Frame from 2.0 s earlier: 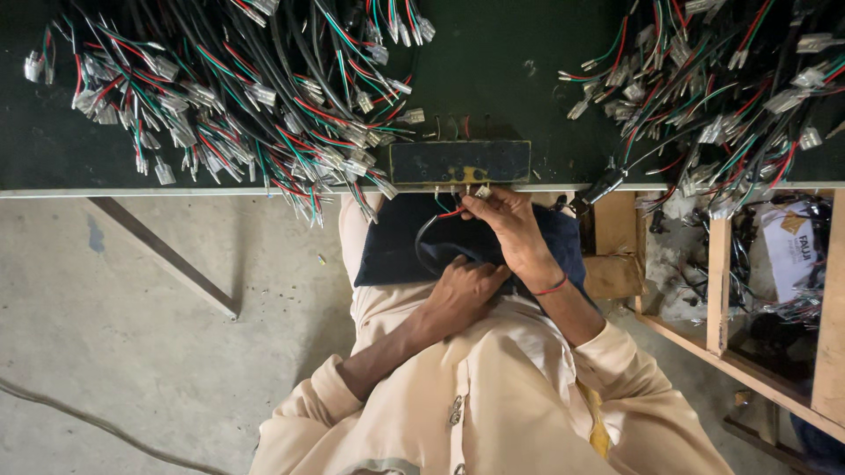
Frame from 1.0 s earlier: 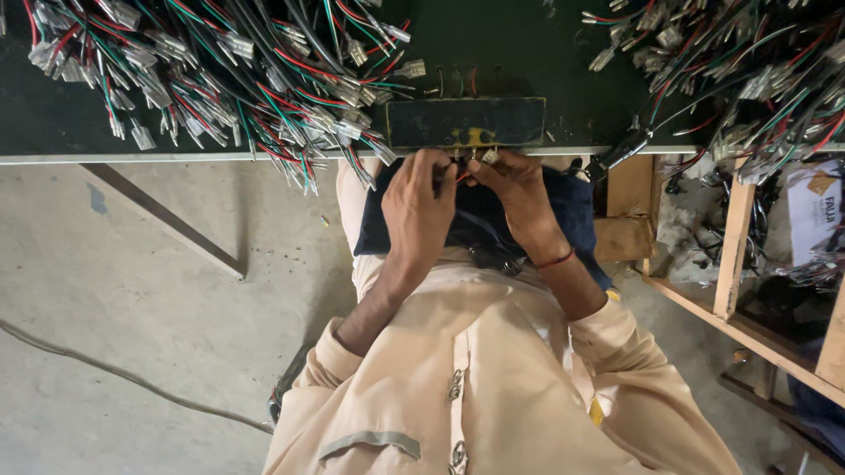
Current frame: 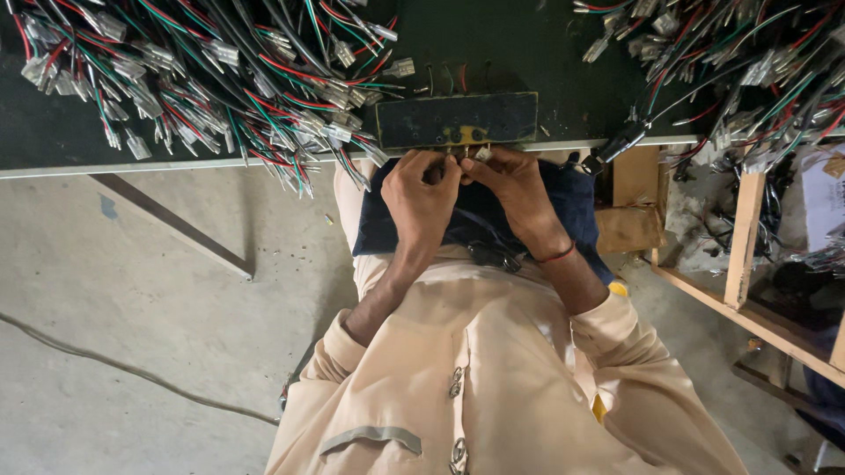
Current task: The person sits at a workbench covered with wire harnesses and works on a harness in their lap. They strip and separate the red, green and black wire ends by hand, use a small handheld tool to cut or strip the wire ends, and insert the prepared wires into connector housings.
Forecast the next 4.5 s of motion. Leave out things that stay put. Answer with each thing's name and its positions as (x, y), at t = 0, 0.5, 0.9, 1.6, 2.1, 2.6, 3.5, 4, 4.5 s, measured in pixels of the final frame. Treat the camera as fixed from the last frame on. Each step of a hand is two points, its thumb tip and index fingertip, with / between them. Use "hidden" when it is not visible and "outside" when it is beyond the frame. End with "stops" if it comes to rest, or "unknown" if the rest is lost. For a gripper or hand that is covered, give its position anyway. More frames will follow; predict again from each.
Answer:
left hand: (450, 156)/(444, 159) (450, 157)/(445, 160) (452, 164)/(446, 167) (449, 160)/(441, 163) (451, 160)/(440, 161) (450, 159)/(443, 160) (460, 178)/(452, 168) (463, 170)/(456, 164) (464, 167)/(456, 160)

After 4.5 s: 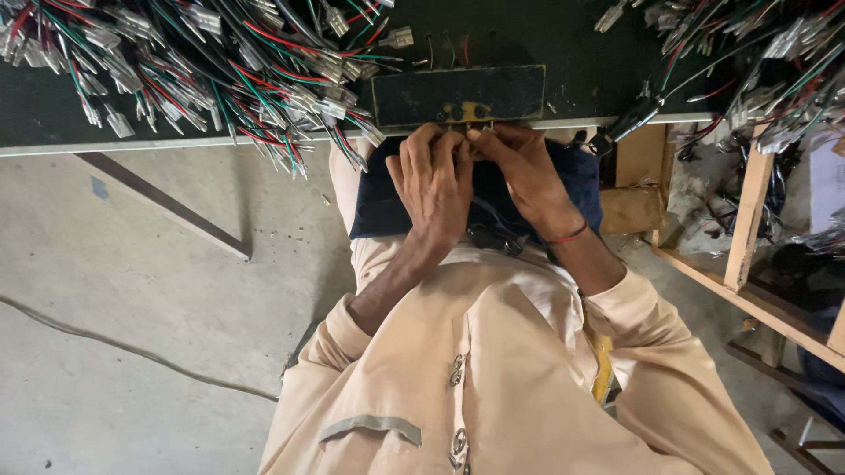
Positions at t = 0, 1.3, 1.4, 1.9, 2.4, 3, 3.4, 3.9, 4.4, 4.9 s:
black ignition switch with blue face and wire harness: (481, 235) (467, 217) (468, 216) (450, 221) (497, 228) (498, 228) (503, 223) (508, 233) (507, 262) (513, 261)
keys with black heads: (510, 243) (518, 243) (516, 243) (542, 241) (527, 237) (527, 238) (532, 235) (555, 236) (535, 260) (539, 265)
left hand: (465, 147)/(457, 139) (489, 258)/(504, 239) (488, 252)/(502, 234) (489, 241)/(492, 228) (512, 241)/(500, 221) (506, 235)/(491, 225) (508, 233)/(494, 222) (514, 241)/(504, 225) (517, 268)/(504, 254) (514, 264)/(508, 253)
right hand: (476, 137)/(465, 134) (519, 260)/(522, 242) (517, 259)/(522, 244) (537, 254)/(535, 229) (545, 243)/(530, 217) (543, 240)/(534, 223) (538, 237)/(534, 221) (538, 251)/(539, 209) (538, 264)/(550, 261) (540, 260)/(547, 266)

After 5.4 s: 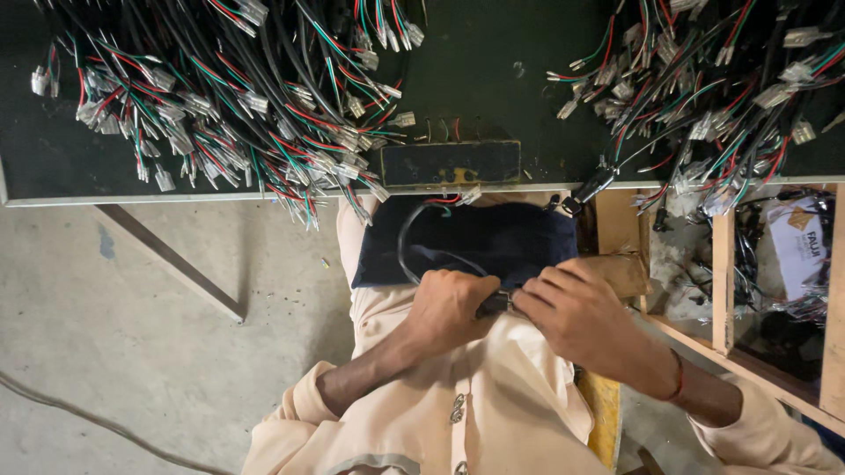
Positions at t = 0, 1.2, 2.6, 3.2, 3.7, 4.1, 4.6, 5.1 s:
black ignition switch with blue face and wire harness: (491, 303) (447, 282) (457, 298) (455, 294) (461, 299) (445, 283) (451, 288) (458, 284)
keys with black heads: (518, 303) (551, 272) (509, 281) (519, 276) (509, 285) (654, 226) (492, 281) (493, 278)
left hand: (496, 306)/(482, 299) (487, 289)/(472, 280) (474, 304)/(469, 284) (486, 290)/(465, 285) (475, 303)/(469, 286) (479, 287)/(465, 281) (481, 287)/(473, 275) (490, 267)/(468, 268)
right hand: (530, 320)/(522, 302) (544, 281)/(537, 258) (505, 291)/(494, 279) (533, 262)/(518, 259) (502, 292)/(496, 279) (590, 254)/(559, 248) (504, 302)/(487, 281) (508, 281)/(496, 275)

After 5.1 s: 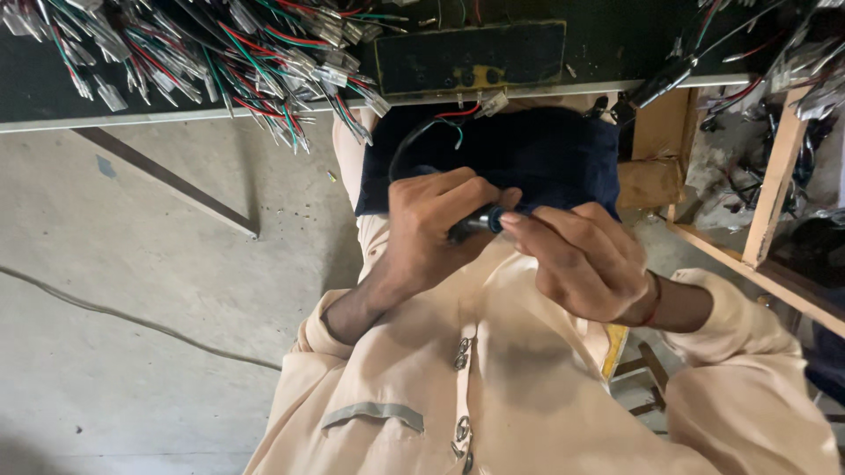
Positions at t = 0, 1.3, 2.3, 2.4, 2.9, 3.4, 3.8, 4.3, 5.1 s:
black ignition switch with blue face and wire harness: (477, 223) (478, 236) (472, 233) (476, 240) (471, 235) (471, 235) (469, 237) (474, 245) (482, 248)
keys with black heads: (520, 218) (520, 235) (516, 234) (530, 231) (511, 236) (558, 214) (511, 241) (539, 247) (533, 235)
left hand: (516, 202)/(490, 205) (491, 244)/(496, 215) (484, 248)/(489, 211) (486, 253)/(491, 214) (494, 247)/(483, 215) (499, 234)/(482, 218) (499, 244)/(484, 217) (499, 243)/(489, 222) (486, 254)/(490, 222)
right hand: (539, 219)/(525, 215) (522, 247)/(521, 228) (527, 244)/(519, 231) (533, 240)/(527, 231) (522, 238)/(519, 224) (569, 196)/(555, 199) (530, 237)/(525, 223) (550, 225)/(538, 216) (533, 241)/(517, 232)

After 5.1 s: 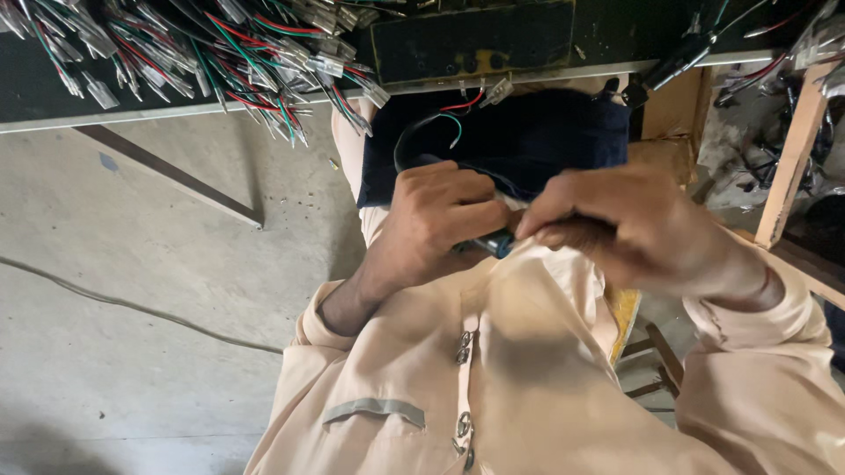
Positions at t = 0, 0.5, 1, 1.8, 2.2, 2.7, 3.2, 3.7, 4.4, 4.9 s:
black ignition switch with blue face and wire harness: (488, 243) (462, 223) (478, 232) (513, 224) (461, 218) (479, 229) (487, 205) (456, 158) (479, 212) (482, 204)
keys with black heads: (541, 231) (539, 230) (537, 229) (553, 225) (682, 201) (521, 228) (526, 202) (522, 206) (515, 212) (512, 207)
left hand: (492, 249)/(496, 216) (513, 207)/(481, 201) (513, 224)/(500, 204) (550, 200)/(517, 201) (515, 199)/(482, 194) (523, 212)/(499, 195) (517, 184)/(489, 187) (501, 140)/(473, 152) (526, 189)/(496, 182) (504, 175)/(487, 175)
right hand: (542, 236)/(525, 228) (674, 193)/(686, 177) (558, 222)/(539, 213) (575, 220)/(558, 224) (659, 205)/(656, 195) (546, 224)/(532, 224) (554, 213)/(537, 204) (628, 253)/(641, 243) (529, 222)/(518, 218) (545, 199)/(519, 203)

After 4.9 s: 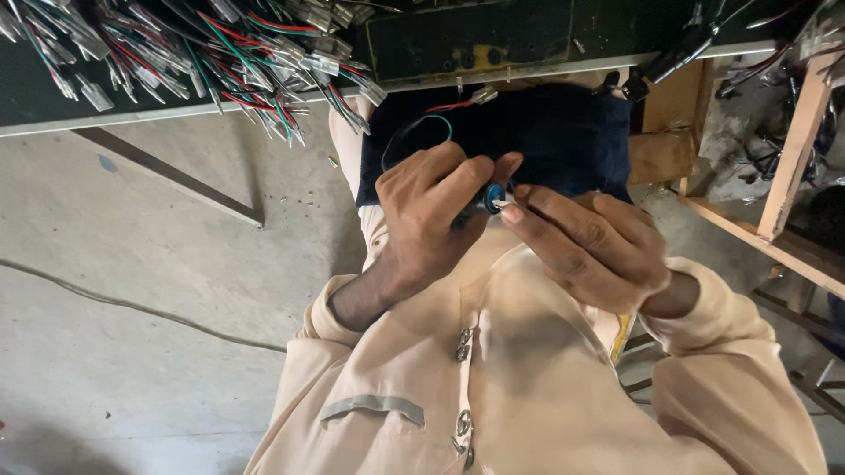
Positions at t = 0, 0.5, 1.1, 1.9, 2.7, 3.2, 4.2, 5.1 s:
black ignition switch with blue face and wire harness: (481, 202) (480, 199) (460, 203) (481, 228) (469, 230) (476, 219) stops
keys with black heads: (511, 205) (516, 197) (518, 209) (520, 226) (557, 220) (525, 219) hidden (553, 215)
left hand: (503, 173)/(485, 173) (503, 178)/(486, 172) (511, 174)/(475, 171) (502, 222)/(497, 199) (518, 235)/(493, 200) (511, 227)/(495, 201) (503, 222)/(496, 201) (502, 227)/(500, 205)
right hand: (545, 196)/(518, 201) (544, 200)/(519, 199) (655, 223)/(694, 210) (539, 238)/(526, 218) (577, 216)/(564, 198) (545, 221)/(524, 187) (566, 254)/(525, 204) (577, 200)/(534, 167)

